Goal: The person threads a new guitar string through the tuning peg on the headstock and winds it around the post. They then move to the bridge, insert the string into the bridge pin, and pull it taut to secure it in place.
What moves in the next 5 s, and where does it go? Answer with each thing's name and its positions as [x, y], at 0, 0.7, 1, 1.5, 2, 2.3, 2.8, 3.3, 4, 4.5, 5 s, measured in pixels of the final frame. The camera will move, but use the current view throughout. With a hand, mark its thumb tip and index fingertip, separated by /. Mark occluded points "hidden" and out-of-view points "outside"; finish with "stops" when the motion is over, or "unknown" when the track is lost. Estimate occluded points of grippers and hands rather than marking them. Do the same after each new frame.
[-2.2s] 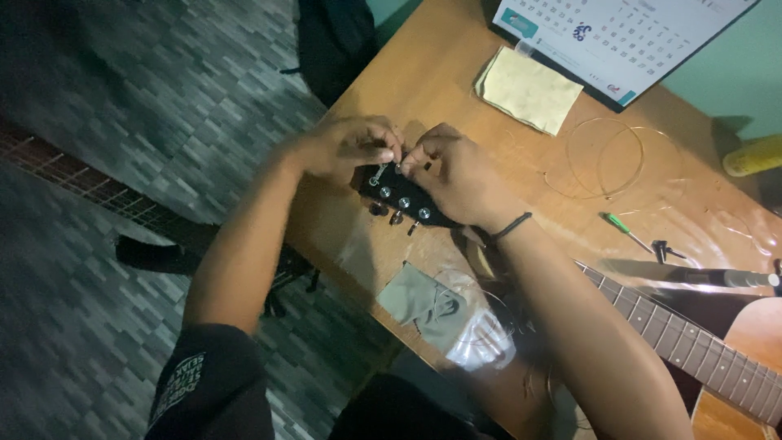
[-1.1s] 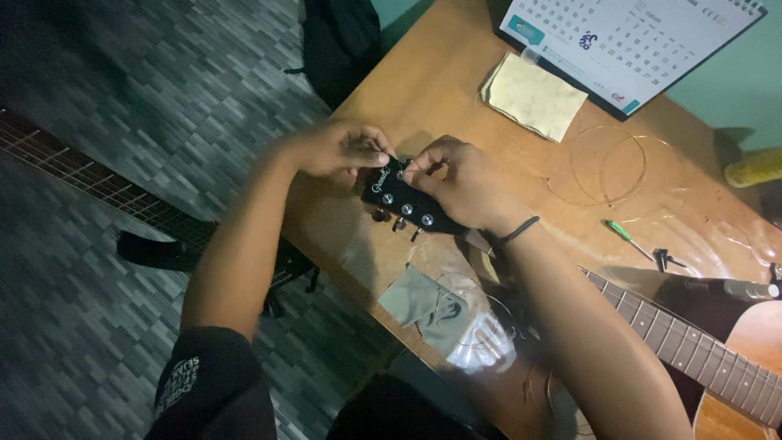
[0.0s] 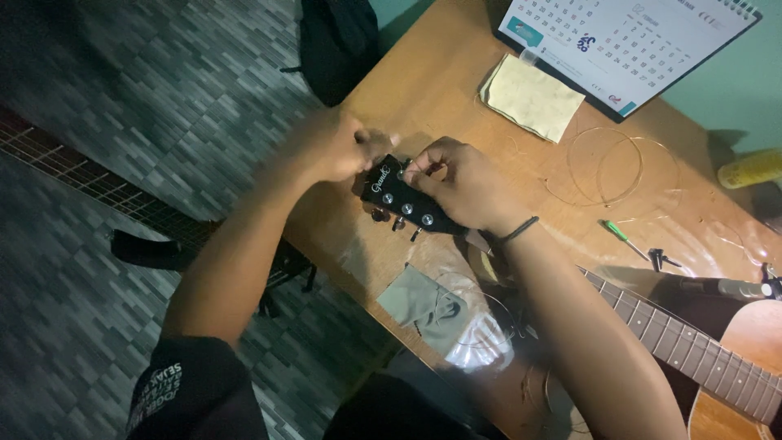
left hand: [387, 147]/[372, 168] [401, 140]/[399, 145] [408, 145]/[405, 146] [393, 132]/[407, 139] [411, 130]/[417, 148] [413, 130]/[426, 143] [414, 137]/[432, 128] [410, 150]/[414, 96] [393, 156]/[381, 109] [400, 161]/[391, 113] [402, 164]/[392, 125]

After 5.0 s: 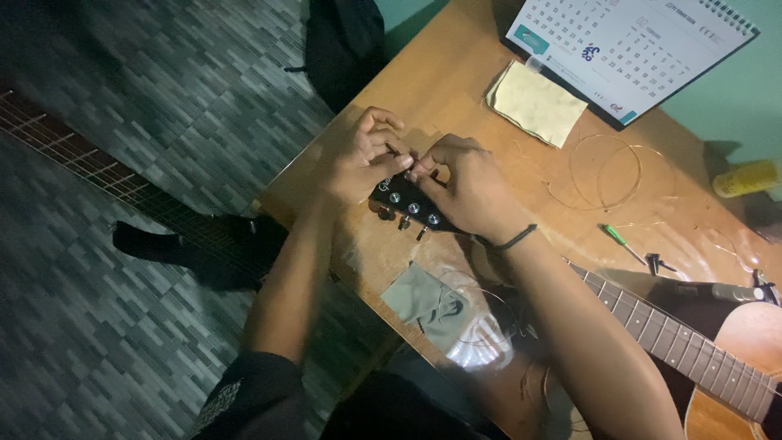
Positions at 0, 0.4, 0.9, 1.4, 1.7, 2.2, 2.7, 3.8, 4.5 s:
left hand: [410, 163]/[401, 124] [414, 167]/[411, 128] [412, 157]/[408, 131] [406, 162]/[402, 137] [408, 161]/[403, 133] [405, 163]/[399, 132] [392, 132]/[377, 130] [396, 130]/[393, 131] [397, 144]/[397, 140]

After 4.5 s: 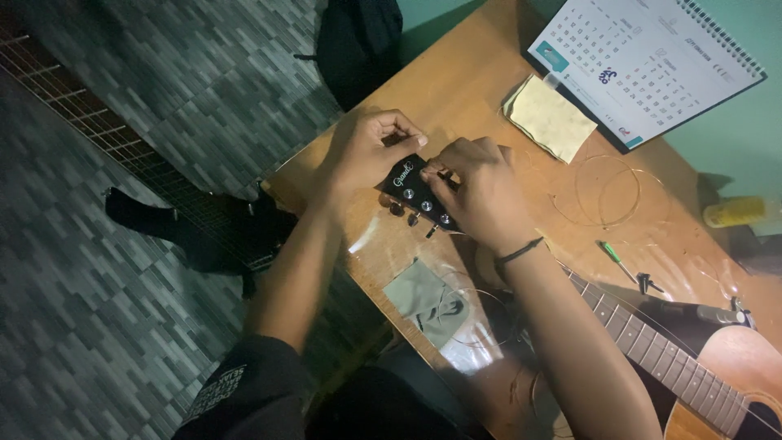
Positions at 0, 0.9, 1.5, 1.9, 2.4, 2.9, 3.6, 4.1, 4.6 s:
left hand: [422, 139]/[423, 135] [419, 136]/[410, 151] [422, 140]/[418, 155] [425, 134]/[418, 152] [424, 147]/[411, 157] [423, 154]/[418, 162] [426, 165]/[423, 164] [425, 162]/[414, 167] [424, 158]/[419, 160]
right hand: [424, 179]/[431, 173] [445, 175]/[441, 171] [440, 186]/[433, 176] [427, 179]/[434, 171] [432, 180]/[438, 177] [433, 183]/[439, 182] [430, 187]/[440, 184] [430, 182]/[439, 180] [438, 180]/[444, 184]

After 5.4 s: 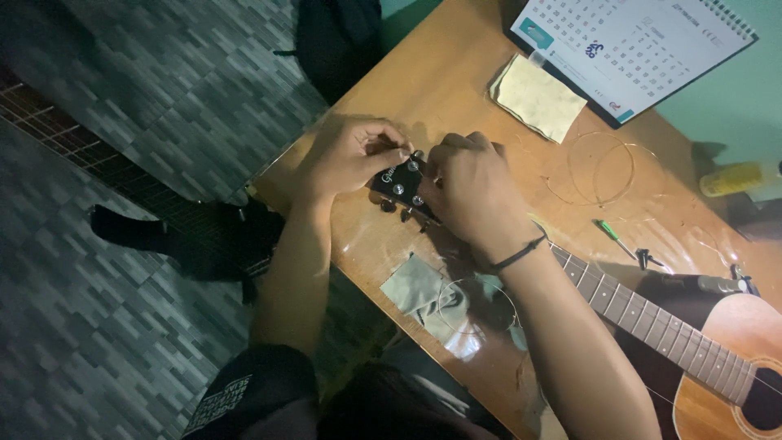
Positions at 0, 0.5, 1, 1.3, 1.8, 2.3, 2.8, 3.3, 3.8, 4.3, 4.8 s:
thin metal guitar string: [415, 159] [499, 188] [589, 322] outside outside outside [732, 424] [680, 379] outside outside outside
left hand: [407, 152]/[406, 151] [400, 139]/[396, 132] [571, 318]/[572, 298] [617, 426]/[672, 387] [617, 422]/[671, 403] outside/[735, 416] [712, 366]/[641, 363] [481, 291]/[471, 301] outside/[619, 385] [583, 405]/[518, 405] outside/[741, 432]
right hand: [421, 179]/[434, 182] [520, 187]/[520, 194] [585, 319]/[593, 313] outside outside outside [772, 435]/[738, 421] [680, 376]/[671, 375] outside outside outside/[649, 433]

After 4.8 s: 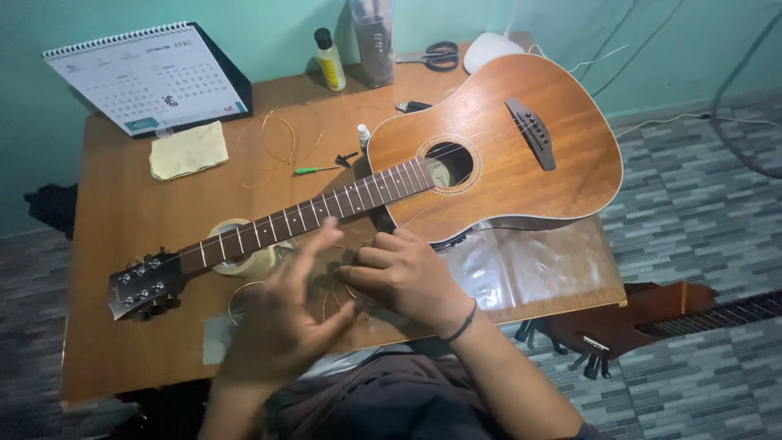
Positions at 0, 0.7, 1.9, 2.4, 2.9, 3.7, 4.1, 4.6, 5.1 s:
thin metal guitar string: [347, 287] [385, 244] [406, 204] stops
small green-handled screwdriver: [316, 170] [317, 169] [571, 121] [555, 139] [536, 154] [522, 146] [521, 144] [520, 146] [517, 150]
left hand: [358, 306]/[341, 231] [342, 276]/[346, 272] [376, 221]/[357, 161] [523, 167]/[510, 163] [555, 170]/[557, 157] [516, 147]/[522, 145] [511, 147]/[514, 151] [516, 149]/[515, 158] [505, 156]/[503, 167]
right hand: [346, 284]/[345, 277] [331, 164]/[331, 162] [561, 110]/[575, 116] [555, 128]/[560, 126] [528, 147]/[533, 138] [531, 140]/[542, 118] [533, 138]/[547, 118] [528, 137]/[532, 123] [534, 136]/[530, 125]

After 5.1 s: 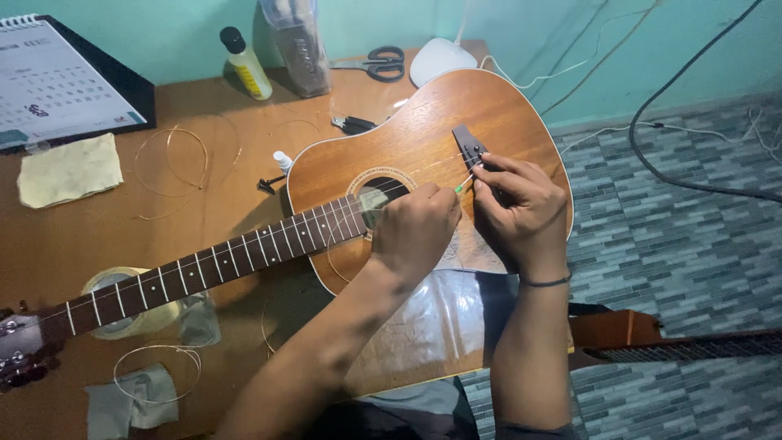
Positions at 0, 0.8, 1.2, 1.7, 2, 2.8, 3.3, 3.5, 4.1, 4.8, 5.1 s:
thin metal guitar string: [330, 257] [330, 257] [330, 257] [330, 257] [330, 257] [475, 243] [483, 230] [477, 244] [475, 269] [472, 264] [468, 284]
small green-handled screwdriver: [463, 185] [464, 182] [463, 184] [469, 183] [446, 178] [443, 185] [431, 192] [428, 195] [409, 204] [406, 224] [406, 219]
left hand: [446, 199]/[444, 212] [456, 196]/[451, 211] [452, 199]/[447, 211] [458, 198]/[457, 204] [435, 190]/[441, 175] [431, 197]/[439, 175] [421, 203]/[425, 183] [419, 206]/[423, 185] [400, 215]/[400, 196] [397, 233]/[393, 218] [396, 229]/[391, 214]
right hand: [477, 180]/[473, 168] [478, 177]/[472, 166] [476, 182]/[472, 169] [499, 170]/[496, 146] [484, 163]/[484, 152] [491, 166]/[490, 167] [488, 161]/[495, 160] [484, 165]/[494, 164] [477, 168]/[477, 168] [488, 159]/[487, 153] [475, 161]/[476, 155]

